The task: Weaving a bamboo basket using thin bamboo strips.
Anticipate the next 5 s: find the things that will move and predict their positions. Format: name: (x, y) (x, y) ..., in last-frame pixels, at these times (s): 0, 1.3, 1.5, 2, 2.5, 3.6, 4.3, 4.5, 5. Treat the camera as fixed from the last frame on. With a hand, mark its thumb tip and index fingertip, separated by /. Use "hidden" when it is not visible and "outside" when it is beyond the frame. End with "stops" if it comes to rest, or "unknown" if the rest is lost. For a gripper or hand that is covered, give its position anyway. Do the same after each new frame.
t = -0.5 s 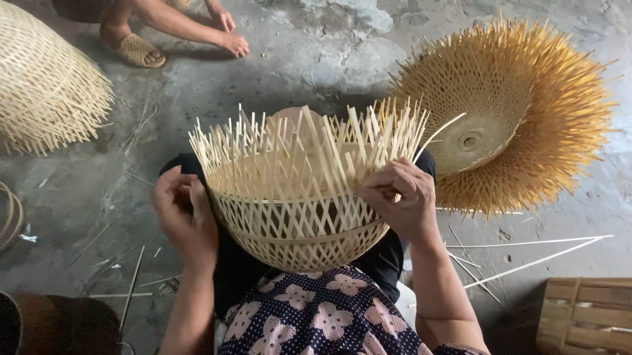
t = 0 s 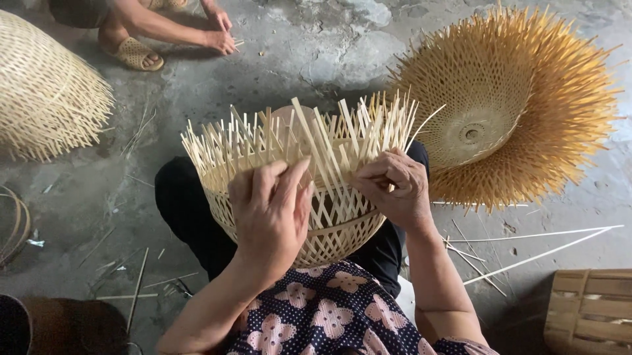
long thin bamboo weaving strip: (412, 139) (412, 143) (415, 143) (458, 149) (461, 157) (452, 151) stops
left hand: (312, 187)/(301, 162) (321, 177)/(313, 163) (326, 187)/(319, 169) (325, 197)/(322, 177) (325, 197)/(322, 174) (310, 198)/(302, 176) (316, 191)/(308, 156) stops
right hand: (348, 178)/(363, 178) (340, 182)/(355, 179) (340, 182)/(355, 176) (370, 188)/(383, 184) (364, 192)/(373, 192) (336, 236)/(347, 206) (328, 241)/(341, 210) stops

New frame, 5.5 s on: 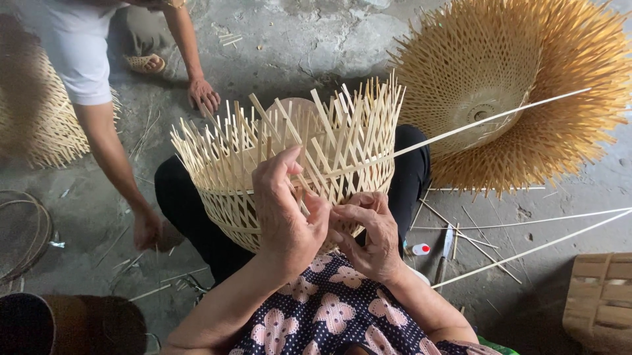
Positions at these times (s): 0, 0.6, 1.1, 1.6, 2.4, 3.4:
long thin bamboo weaving strip: (446, 134) (459, 131) (453, 133) (457, 130) (452, 133) (445, 155)
left hand: (308, 188)/(294, 149) (309, 193)/(302, 173) (308, 190)/(304, 170) (308, 193)/(304, 172) (308, 194)/(303, 176) (313, 195)/(309, 176)
right hand: (329, 230)/(337, 206) (376, 180)/(379, 176) (336, 206)/(345, 205) (351, 198)/(360, 196) (355, 192)/(357, 193) (339, 184)/(347, 168)

